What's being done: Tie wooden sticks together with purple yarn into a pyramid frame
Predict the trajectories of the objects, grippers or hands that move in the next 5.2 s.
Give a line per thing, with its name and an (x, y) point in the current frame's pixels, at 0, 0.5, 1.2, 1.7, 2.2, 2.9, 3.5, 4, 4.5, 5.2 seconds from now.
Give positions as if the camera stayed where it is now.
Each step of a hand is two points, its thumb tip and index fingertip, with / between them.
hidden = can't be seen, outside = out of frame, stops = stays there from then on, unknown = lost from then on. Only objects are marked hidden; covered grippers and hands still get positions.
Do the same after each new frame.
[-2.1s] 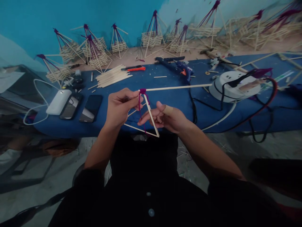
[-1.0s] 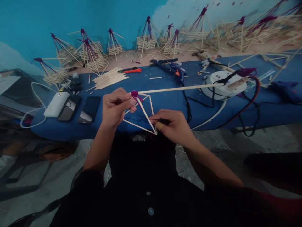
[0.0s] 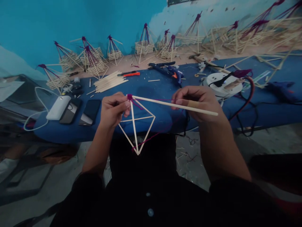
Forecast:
wooden stick pyramid frame: (135, 122) (136, 131) (139, 135) (123, 126) (121, 123) (124, 131) (131, 128) (134, 113) (135, 104) (138, 108)
purple yarn: (135, 100) (148, 121) (153, 116) (127, 100) (129, 99) (127, 103) (129, 106) (136, 96) (137, 91) (141, 98)
left hand: (134, 104)/(128, 101) (143, 114)/(140, 109) (154, 120)/(149, 119) (126, 105)/(122, 103) (119, 96)/(117, 95) (130, 93)/(131, 99) (129, 91)/(130, 103) (130, 86)/(129, 89) (104, 95)/(107, 101) (133, 95)/(137, 93)
right hand: (171, 102)/(178, 103) (178, 79)/(186, 78) (126, 83)/(132, 89) (148, 98)/(153, 104) unknown

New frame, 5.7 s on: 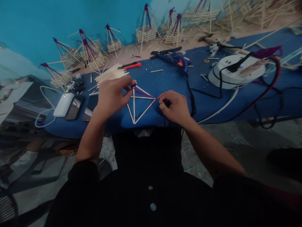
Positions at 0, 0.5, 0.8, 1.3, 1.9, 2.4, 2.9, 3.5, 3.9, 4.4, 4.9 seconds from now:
purple yarn: (142, 92) (142, 93) (142, 91) (141, 89) (140, 86) (140, 86) (139, 88) (139, 88) (140, 87) (139, 86) (138, 83)
left hand: (129, 90)/(133, 87) (133, 90)/(141, 85) (130, 90)/(139, 84) (125, 93)/(137, 100) (118, 99)/(117, 108) (130, 93)/(129, 86) (139, 92)/(144, 77) (137, 89)/(144, 80) (136, 88)/(144, 83) (137, 87)/(142, 81) (139, 89)/(141, 79)
right hand: (161, 104)/(161, 105) (158, 105)/(157, 107) (158, 104)/(157, 106) (157, 104)/(156, 106) (157, 104)/(156, 106) (157, 104)/(155, 106) (160, 103)/(159, 104) (155, 106)/(155, 107) (150, 98)/(160, 98) (143, 89)/(143, 84) (142, 79)/(144, 72)

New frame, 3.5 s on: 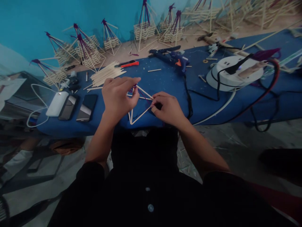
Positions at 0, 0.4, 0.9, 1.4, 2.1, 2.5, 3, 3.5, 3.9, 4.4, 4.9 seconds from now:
purple yarn: (135, 88) (136, 88) (135, 87) (134, 84) (130, 86) (135, 86) (135, 85) (133, 86) (133, 86) (137, 82) (136, 81)
left hand: (133, 89)/(140, 81) (132, 88)/(140, 84) (132, 87)/(138, 81) (135, 89)/(137, 79) (129, 97)/(128, 91) (132, 91)/(132, 87) (125, 105)/(128, 105) (119, 117)/(122, 118) (121, 98)/(123, 87) (137, 84)/(139, 78) (135, 86)/(140, 78)
right hand: (152, 107)/(151, 108) (145, 99)/(156, 100) (139, 90)/(139, 84) (138, 80)/(140, 72) (136, 84)/(134, 83) (140, 85)/(137, 85) (142, 85)/(138, 86) (142, 87)/(138, 90) (140, 85)/(137, 91) (147, 91)/(145, 98) (139, 100)/(138, 104)

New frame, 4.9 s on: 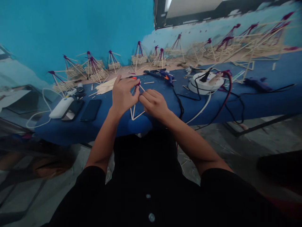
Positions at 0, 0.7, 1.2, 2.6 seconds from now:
left hand: (138, 88)/(141, 82) (128, 92)/(131, 95) (131, 92)/(134, 98) (143, 89)/(141, 92)
right hand: (141, 97)/(140, 103) (145, 96)/(137, 93) (145, 97)/(137, 93) (150, 87)/(146, 88)

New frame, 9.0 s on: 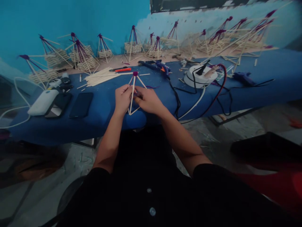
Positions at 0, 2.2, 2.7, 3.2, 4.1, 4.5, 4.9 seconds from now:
wooden stick pyramid frame: (135, 94) (138, 94) (141, 95) (141, 92) (142, 89) stops
purple yarn: (135, 76) (135, 76) (133, 77) (132, 75) (135, 68) (136, 68) (139, 70)

